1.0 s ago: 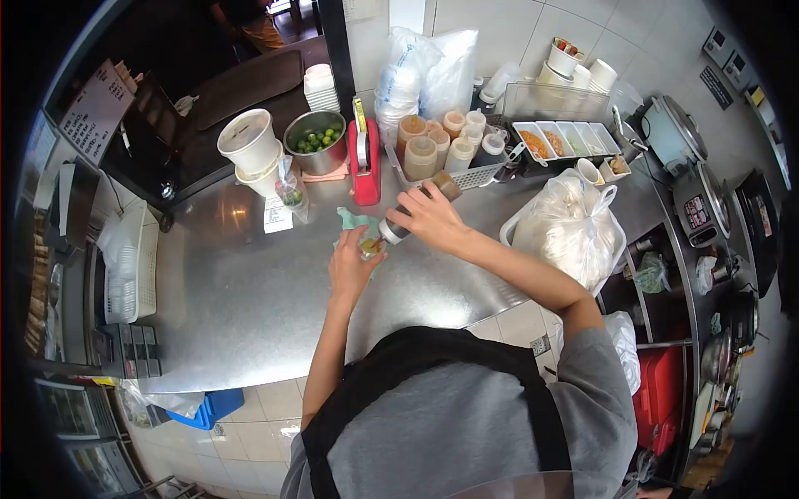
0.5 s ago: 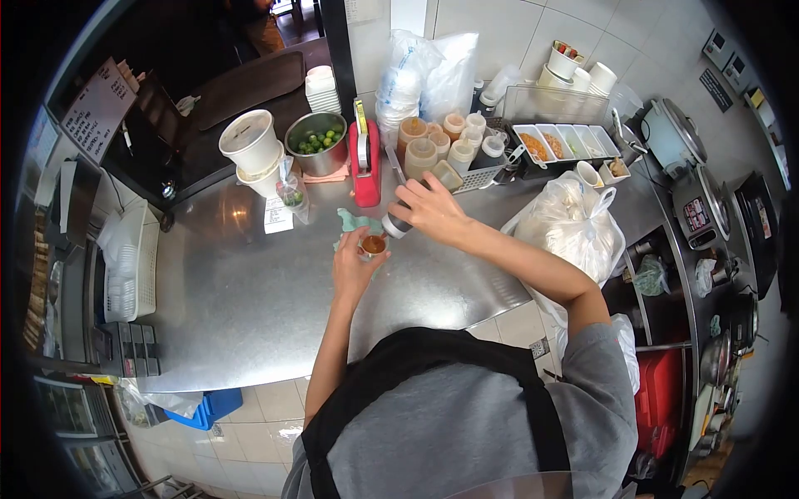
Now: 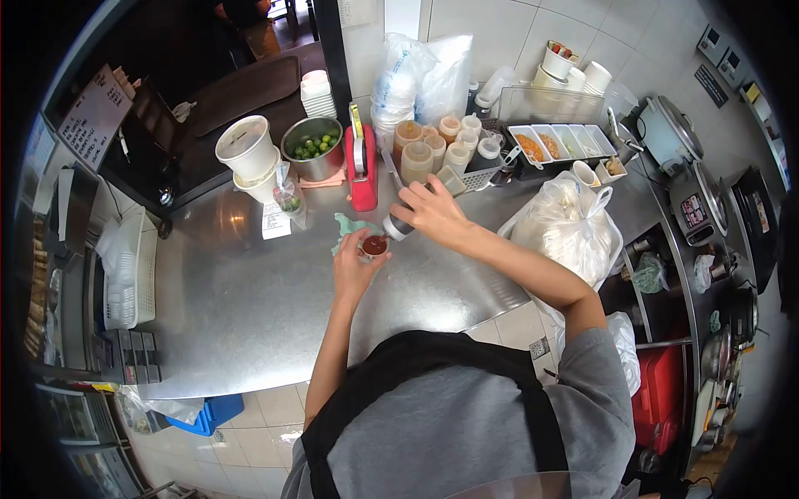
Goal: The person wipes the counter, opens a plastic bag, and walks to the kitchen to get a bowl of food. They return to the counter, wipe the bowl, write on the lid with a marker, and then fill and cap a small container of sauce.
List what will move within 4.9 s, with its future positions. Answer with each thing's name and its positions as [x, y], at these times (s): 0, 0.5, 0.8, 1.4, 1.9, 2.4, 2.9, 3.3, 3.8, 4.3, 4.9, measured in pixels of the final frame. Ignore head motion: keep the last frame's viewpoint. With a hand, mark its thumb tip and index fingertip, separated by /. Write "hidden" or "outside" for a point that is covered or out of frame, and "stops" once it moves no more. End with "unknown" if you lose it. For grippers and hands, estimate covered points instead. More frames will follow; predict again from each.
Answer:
squeeze bottle of dark sauce: [419, 206] [422, 206] [429, 211] [473, 147] [494, 94] [488, 114] [488, 114] [488, 114] [488, 114] hidden hidden
small clear sauce cup with lid: [373, 247] [374, 245] [377, 243] [403, 241] [420, 262] [431, 257] [426, 255] [424, 257] [417, 258] [419, 258] hidden
left hand: [388, 255]/[369, 231] [388, 254]/[370, 229] [389, 253]/[372, 229] [416, 254]/[402, 226] [426, 274]/[423, 250] [424, 270]/[439, 247] [425, 272]/[419, 243] [432, 269]/[402, 235] [426, 267]/[396, 236] [425, 270]/[397, 241] [353, 470]/[344, 469]
right hand: [410, 216]/[402, 210] [413, 214]/[405, 209] [425, 219]/[409, 210] [460, 154]/[462, 119] [486, 96]/[502, 72] [483, 123]/[491, 104] [467, 138]/[475, 142] [414, 227]/[406, 221] [430, 263]/[421, 253] [434, 274]/[418, 256] [356, 253]/[361, 246]

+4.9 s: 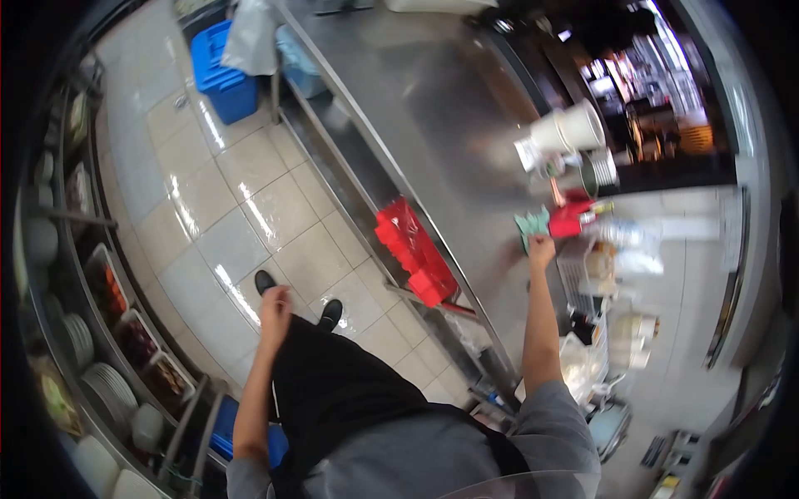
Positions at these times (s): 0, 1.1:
left hand: [288, 302]/[286, 291] [235, 319]/[234, 318]
right hand: [530, 235]/[534, 237] [411, 99]/[420, 92]

